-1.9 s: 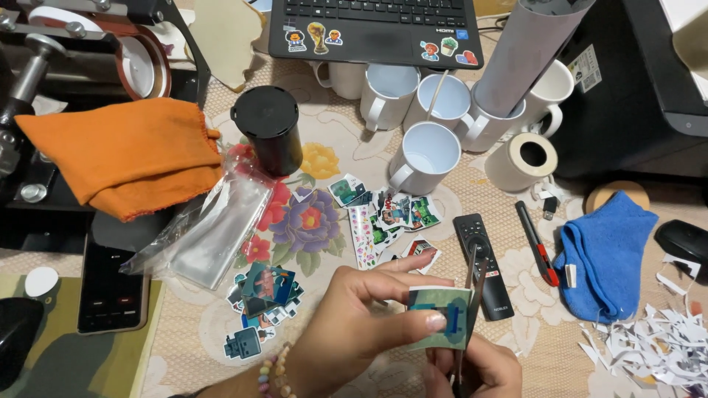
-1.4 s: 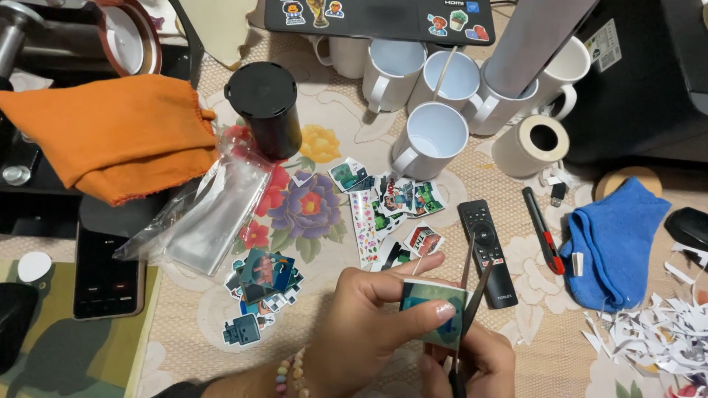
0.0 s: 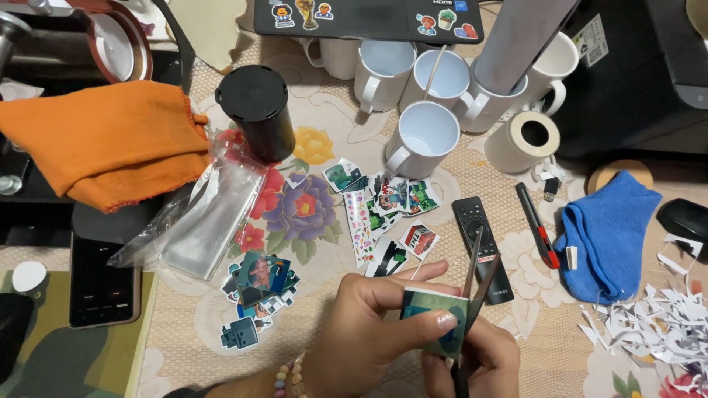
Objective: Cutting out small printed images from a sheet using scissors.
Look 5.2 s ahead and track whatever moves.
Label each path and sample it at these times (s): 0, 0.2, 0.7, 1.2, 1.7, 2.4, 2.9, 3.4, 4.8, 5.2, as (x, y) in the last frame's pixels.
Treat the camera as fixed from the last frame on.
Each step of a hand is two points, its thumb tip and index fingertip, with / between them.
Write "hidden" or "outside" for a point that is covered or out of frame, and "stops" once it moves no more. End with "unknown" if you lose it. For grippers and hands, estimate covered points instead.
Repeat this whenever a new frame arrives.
black-handled scissors: (461, 335) (461, 336) (465, 341) (466, 352) (474, 351) (461, 347) (457, 348) (454, 344) stops
square green and blue character sticker: (434, 321) (435, 322) (436, 325) (425, 332) (428, 323) (423, 304) (419, 304) (419, 302) (423, 307) (422, 307)
left hand: (449, 319)/(459, 311) (450, 322)/(460, 311) (450, 327)/(457, 312) (436, 340)/(446, 320) (435, 353)/(442, 321) (435, 315)/(438, 312) (433, 315)/(439, 303) (434, 313)/(438, 297) (433, 303)/(444, 286) (433, 303)/(444, 283)
right hand: (430, 346)/(455, 306) (430, 348)/(455, 306) (434, 354)/(461, 317) (429, 376)/(468, 391) (441, 375)/(475, 392) (420, 370)/(449, 377) (417, 372)/(448, 381) (418, 369)/(453, 384) (418, 360)/(441, 368) (418, 358)/(432, 364)

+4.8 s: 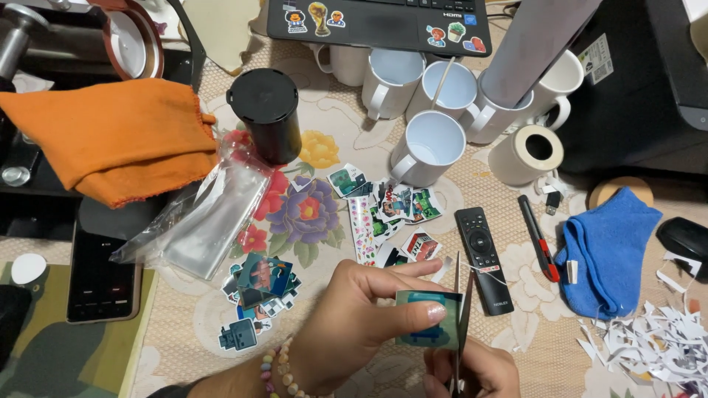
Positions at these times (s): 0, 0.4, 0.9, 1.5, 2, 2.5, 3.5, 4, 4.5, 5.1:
black-handled scissors: (458, 354) (458, 354) (456, 352) (464, 347) (468, 346) (472, 350) (469, 377) (485, 362) (419, 378) (423, 348)
square green and blue character sticker: (428, 318) (427, 318) (427, 318) (436, 332) (438, 338) (441, 344) (418, 360) (418, 354) (423, 339) (414, 290)
left hand: (438, 315)/(450, 298) (438, 315)/(450, 295) (437, 311)/(446, 304) (447, 325)/(457, 308) (452, 333)/(460, 317) (456, 339)/(467, 317) (440, 368)/(457, 352) (434, 357)/(440, 338) (439, 336)/(412, 331) (415, 281)/(430, 259)
right hand: (419, 371)/(441, 380) (419, 369)/(432, 376) (420, 367)/(423, 365) (426, 360)/(429, 339) (430, 355)/(438, 310) (433, 357)/(452, 317) outside outside (394, 362)/(407, 315) (403, 352)/(417, 350)

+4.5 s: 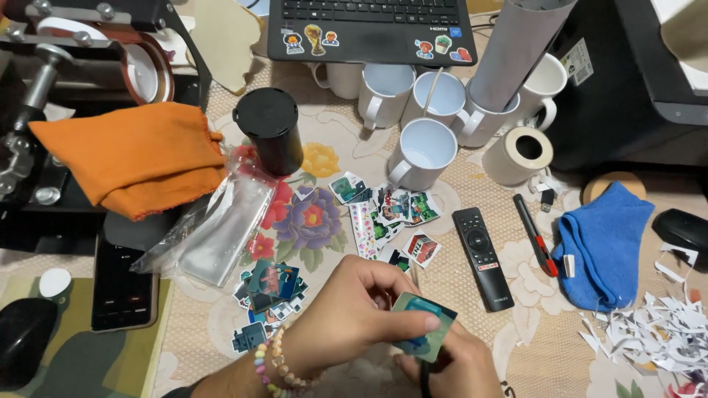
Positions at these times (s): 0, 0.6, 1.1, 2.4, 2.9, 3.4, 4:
black-handled scissors: (426, 373) (428, 344) hidden (457, 236) (447, 239) (665, 302) (583, 308)
square green and blue character sticker: (423, 326) (413, 284) (262, 260) (270, 279) stops
red TNT block sticker: (420, 249) (420, 249) (420, 249) (420, 253) (412, 253) (595, 289) (513, 321)
left hand: (436, 322)/(412, 320) (413, 273)/(427, 254) (275, 248)/(272, 245) (192, 207)/(217, 189) (210, 200)/(196, 189) (383, 355)/(380, 325) (434, 349)/(427, 304)
right hand: (401, 358)/(412, 313) (409, 348)/(423, 346) (550, 332)/(565, 327) (431, 253)/(444, 256) (425, 247)/(440, 246) (617, 296)/(644, 302) (533, 315)/(563, 317)

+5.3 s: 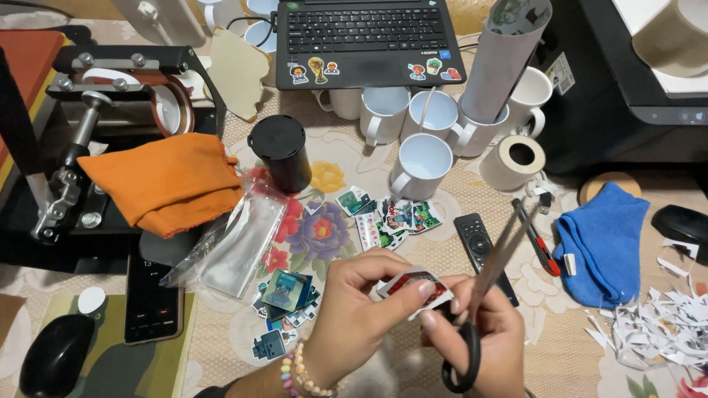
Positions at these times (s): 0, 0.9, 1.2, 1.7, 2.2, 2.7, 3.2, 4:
black-handled scissors: (476, 301) (454, 328) (453, 323) (452, 320) (451, 320) (455, 316) stops
red TNT block sticker: (413, 291) (426, 285) (421, 285) (422, 287) (424, 284) (427, 289) (430, 292) (433, 293)
left hand: (431, 286)/(426, 287) (448, 285)/(442, 302) (445, 285)/(439, 306) (443, 286)/(445, 295) (441, 285)/(440, 272) (448, 290)/(458, 285) (450, 294)/(455, 283) (453, 297)/(457, 286)
right hand: (425, 317)/(456, 314) (409, 352)/(435, 361) (410, 350)/(436, 357) (407, 348)/(436, 359) (410, 341)/(437, 358) (415, 336)/(439, 353) (415, 333)/(439, 350) (419, 325)/(426, 330)

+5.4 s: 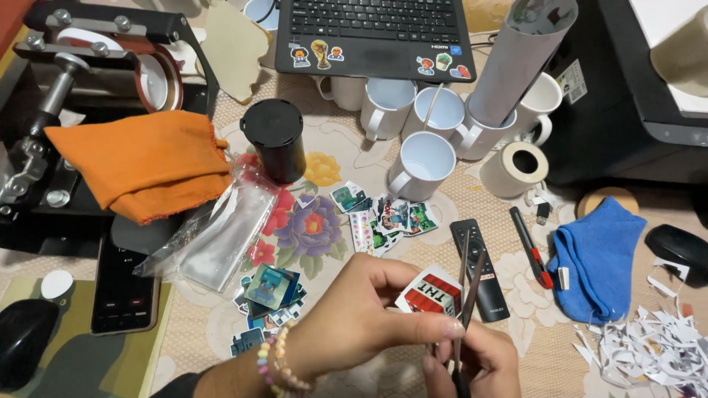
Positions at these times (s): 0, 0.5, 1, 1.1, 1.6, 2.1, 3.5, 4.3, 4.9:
left hand: (461, 333)/(441, 333) (449, 293)/(431, 333) (450, 298)/(432, 333) (450, 299)/(432, 335) (452, 302)/(435, 331) (453, 304)/(438, 331) (448, 309)/(405, 331) (449, 312)/(425, 332) (451, 316)/(440, 341)
right hand: (426, 350)/(432, 359) (413, 339)/(437, 356) (412, 338)/(436, 351) (414, 339)/(438, 354) (414, 338)/(427, 336) (416, 337)/(427, 335) (427, 365)/(462, 382) (423, 359)/(452, 377) (421, 352)/(447, 368)

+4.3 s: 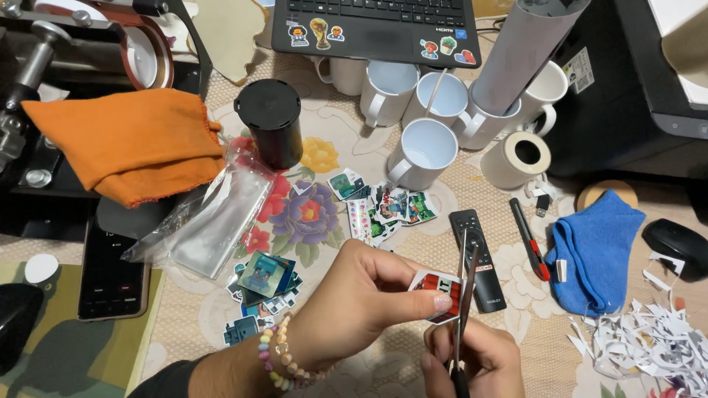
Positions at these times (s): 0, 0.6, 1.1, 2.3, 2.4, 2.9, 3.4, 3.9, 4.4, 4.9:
black-handled scissors: (459, 329) (455, 324) (459, 319) (473, 319) (472, 319) (460, 330) (454, 334) (452, 333) (458, 320) (463, 313)
red TNT block sticker: (436, 295) (434, 296) (439, 302) (447, 290) (446, 290) (430, 296) (424, 303) (424, 301) (444, 282) (445, 287)
left hand: (450, 302)/(425, 323) (453, 307)/(441, 332) (446, 311)/(447, 307) (462, 296)/(456, 324) (466, 294)/(452, 333) (447, 305)/(448, 294) (440, 313)/(433, 308) (439, 312)/(430, 307) (449, 290)/(451, 295) (455, 291)/(442, 322)
right hand: (420, 349)/(450, 367) (418, 342)/(445, 358) (417, 336)/(416, 300) (431, 334)/(456, 352) (428, 338)/(457, 353) (422, 353)/(457, 369) (413, 361)/(444, 370) (413, 357)/(444, 370) (420, 330)/(445, 352) (422, 328)/(443, 343)

